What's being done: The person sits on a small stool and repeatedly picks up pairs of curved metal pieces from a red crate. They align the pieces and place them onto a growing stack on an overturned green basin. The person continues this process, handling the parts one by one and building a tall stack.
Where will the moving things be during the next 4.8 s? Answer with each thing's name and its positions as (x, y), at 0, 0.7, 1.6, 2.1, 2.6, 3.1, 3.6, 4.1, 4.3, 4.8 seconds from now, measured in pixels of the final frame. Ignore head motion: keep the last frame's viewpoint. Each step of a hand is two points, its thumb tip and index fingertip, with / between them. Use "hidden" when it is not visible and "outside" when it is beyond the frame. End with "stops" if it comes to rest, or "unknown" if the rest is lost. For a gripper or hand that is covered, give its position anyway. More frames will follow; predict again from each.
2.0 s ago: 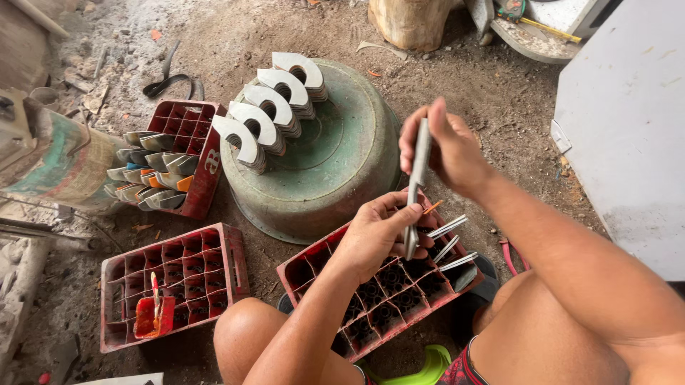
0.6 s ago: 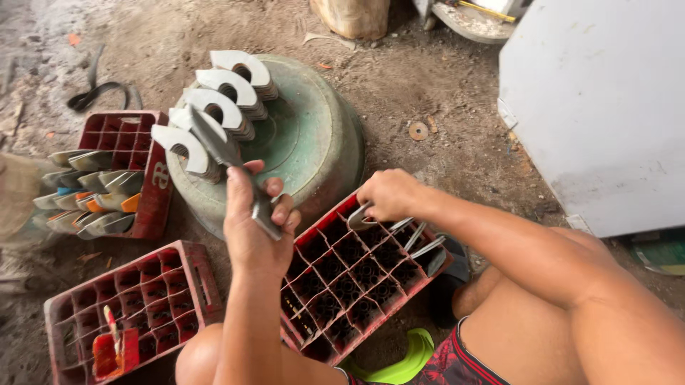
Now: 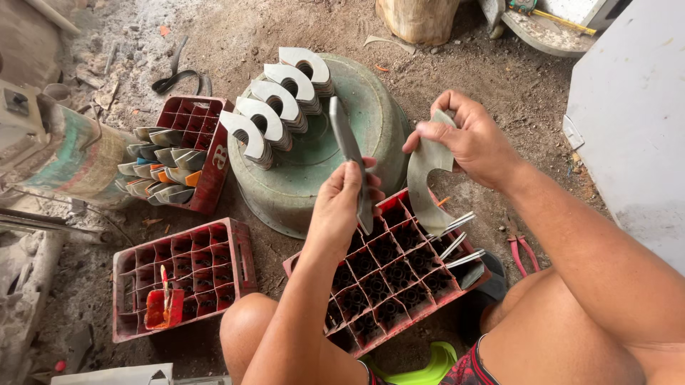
grey curved metal plate pair: (351, 160) (379, 176) (386, 183) (384, 183) (385, 190) (408, 192) (396, 202) (373, 174) (368, 175) (367, 180)
grey curved metal plate: (422, 174) (395, 176) (395, 183) (394, 183) (396, 190) (418, 192) (399, 202) hidden hidden hidden
left hand: (352, 165)/(373, 167) (378, 180)/(390, 178) (388, 183)/(400, 185) (393, 185)/(406, 193) (398, 197)/(408, 190) (385, 185)/(418, 197) (386, 200)/(405, 227) (336, 181)/(385, 191) (333, 176)/(379, 199) (339, 170)/(374, 186)
right hand: (423, 126)/(437, 122) (390, 150)/(383, 129) (389, 155)/(380, 139) (385, 186)/(374, 113) (380, 187)/(367, 128) (435, 82)/(414, 137) (401, 101)/(387, 156) (418, 72)/(373, 125) (406, 72)/(366, 128) (392, 84)/(364, 138)

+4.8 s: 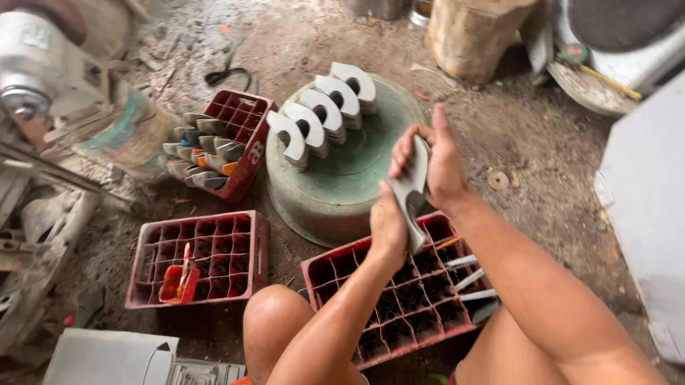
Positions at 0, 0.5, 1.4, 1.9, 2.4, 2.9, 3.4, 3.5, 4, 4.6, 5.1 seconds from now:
grey curved metal plate pair: (408, 192) (411, 216) (358, 147) (313, 114) (311, 115) (309, 112) hidden hidden hidden hidden hidden
grey curved metal plate: hidden (414, 215) (353, 144) (308, 109) (303, 107) (303, 105) (311, 114) stops
orange curved metal plate: (447, 243) (447, 243) (447, 243) (447, 243) (447, 243) (447, 243) (447, 243) (447, 243) (447, 243) (471, 234) (481, 235)
left hand: (380, 179)/(411, 200) (394, 206)/(421, 231) (389, 231)/(372, 230) (406, 240)/(373, 224) (404, 238)/(375, 224) (399, 234)/(369, 220) (398, 245)/(375, 236) (396, 250)/(380, 239) (401, 268)/(392, 266) (461, 242)/(459, 235) (461, 249)/(466, 239)
right hand: (452, 105)/(414, 152) (430, 116)/(409, 165) (360, 146)/(362, 134) (312, 111)/(313, 99) (308, 112)/(309, 102) (307, 105)/(312, 98) (422, 122)/(428, 117) (444, 154)/(449, 148) (496, 231)/(493, 226) (486, 230)/(487, 230) (509, 241)/(501, 235)

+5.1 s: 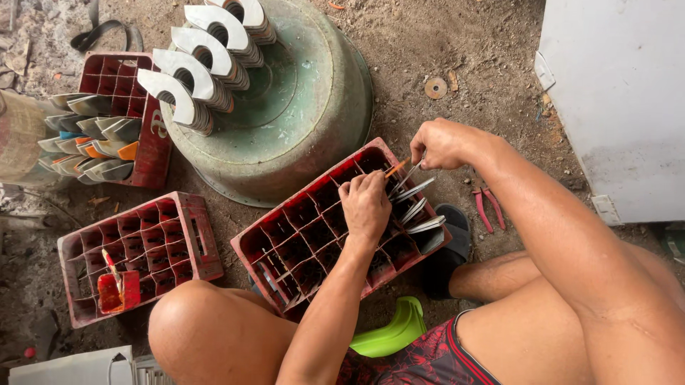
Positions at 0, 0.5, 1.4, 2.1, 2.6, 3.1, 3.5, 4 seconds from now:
orange curved metal plate: (394, 169) (399, 160) (287, 144) (322, 212) (315, 161) (306, 173) (312, 178) (315, 172)
grey curved metal plate: (407, 178) (411, 183) (320, 167) (284, 174) (305, 163) (301, 174) (308, 178) (311, 172)
left hand: (382, 187)/(383, 176) (387, 177)/(387, 176) (276, 164)/(289, 146) (279, 171)/(283, 157) (313, 174)/(311, 141) (317, 180)/(335, 166) (330, 188)/(341, 169) (328, 189)/(333, 160)
right hand: (425, 168)/(417, 163) (427, 168)/(415, 165) (326, 119)/(322, 110) (281, 132)/(281, 101) (291, 124)/(279, 95) (307, 177)/(266, 110) (308, 175)/(259, 103) (290, 127)/(267, 111)

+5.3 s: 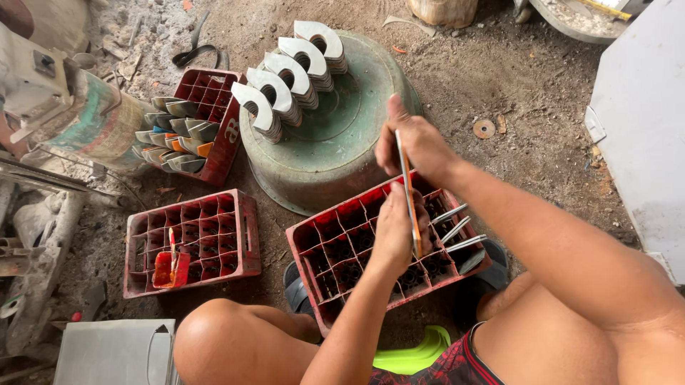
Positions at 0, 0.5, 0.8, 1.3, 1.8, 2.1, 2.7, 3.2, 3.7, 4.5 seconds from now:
orange curved metal plate: (409, 192) (349, 178) (366, 176) (392, 173) (393, 211) (384, 201) (392, 186) (387, 177) (412, 181) (409, 188)
grey curved metal plate: (406, 192) (345, 178) (363, 176) (389, 173) (390, 211) (381, 201) (389, 186) (383, 177) (407, 181) (405, 188)
grey curved metal plate: hidden (455, 213) (447, 204) (445, 202) (434, 194) (449, 196) (439, 176) (433, 175) (418, 179) (413, 188)
left hand: (396, 181)/(418, 200) (341, 172)/(362, 168) (374, 174)/(375, 172) (390, 173)/(402, 171) (392, 203)/(402, 203) (385, 199)/(393, 198) (393, 184)/(400, 178) (390, 172)/(404, 171) (411, 180)/(424, 170) (411, 182)/(425, 186)
right hand: (401, 103)/(392, 160) (487, 204)/(467, 207) (465, 199)/(451, 199) (462, 197)/(453, 197) (437, 189)/(446, 191) (458, 195)/(457, 192) (448, 147)/(449, 138) (430, 144)/(410, 115) (406, 161)/(397, 135) (408, 190)/(385, 104)

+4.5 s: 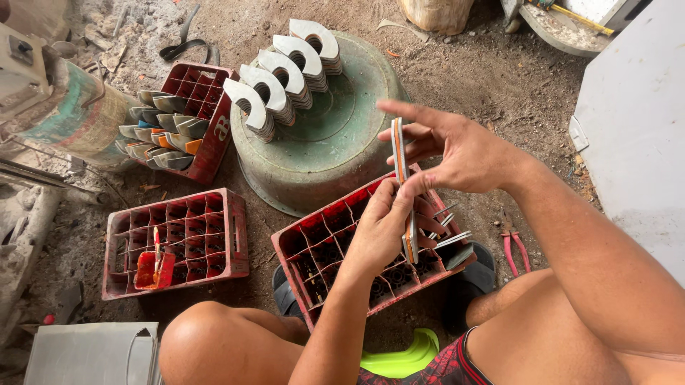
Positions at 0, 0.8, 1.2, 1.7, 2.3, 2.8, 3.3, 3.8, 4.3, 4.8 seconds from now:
orange curved metal plate: (405, 190) (406, 183) (408, 180) (412, 191) hidden hidden hidden (358, 151) (303, 96) hidden
grey curved metal plate: (400, 190) (400, 183) (403, 180) (409, 191) (378, 163) (377, 175) (380, 165) (347, 148) (300, 98) hidden
grey curved metal plate: (409, 190) (410, 183) (412, 180) (417, 191) hidden hidden hidden hidden (298, 92) (289, 57)
left hand: (407, 184)/(420, 189) (414, 195)/(414, 178) (398, 187)/(411, 183) (409, 187)/(423, 218) (348, 173)/(384, 186) (348, 181)/(387, 200) (349, 176)/(374, 178) (331, 150)/(357, 169) (319, 155)/(311, 160) (369, 199)/(341, 193)
right hand: (405, 192)/(383, 105) (402, 150)/(386, 93) (392, 133)/(382, 133) (418, 78)/(413, 143) (419, 60)/(379, 118) (399, 62)/(376, 132) (411, 42)/(384, 109) (393, 73)/(351, 92) (301, 99)/(302, 83) (292, 64)/(295, 52)

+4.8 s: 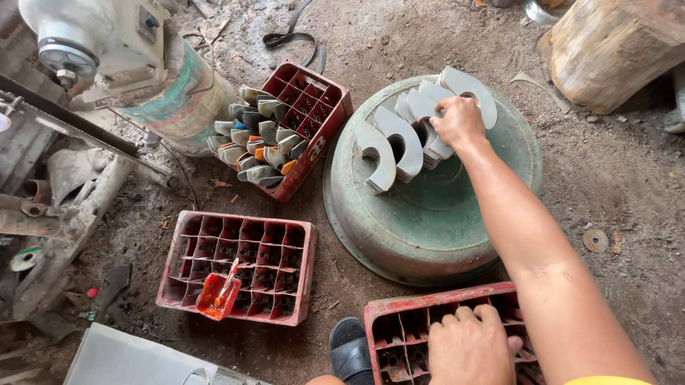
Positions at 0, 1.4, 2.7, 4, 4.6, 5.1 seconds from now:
grey curved metal plate: (435, 115) (446, 134) stops
grey curved metal plate: hidden hidden (601, 377) (611, 358) (585, 338) (544, 368)
left hand: (519, 349)/(475, 317) (524, 349)/(486, 328) (578, 382)/(565, 377) (610, 368)/(593, 353) (581, 341)/(565, 332) outside/(523, 372)
right hand: (431, 120)/(438, 107) (523, 151)/(530, 141) outside (609, 379)/(596, 359) outside outside

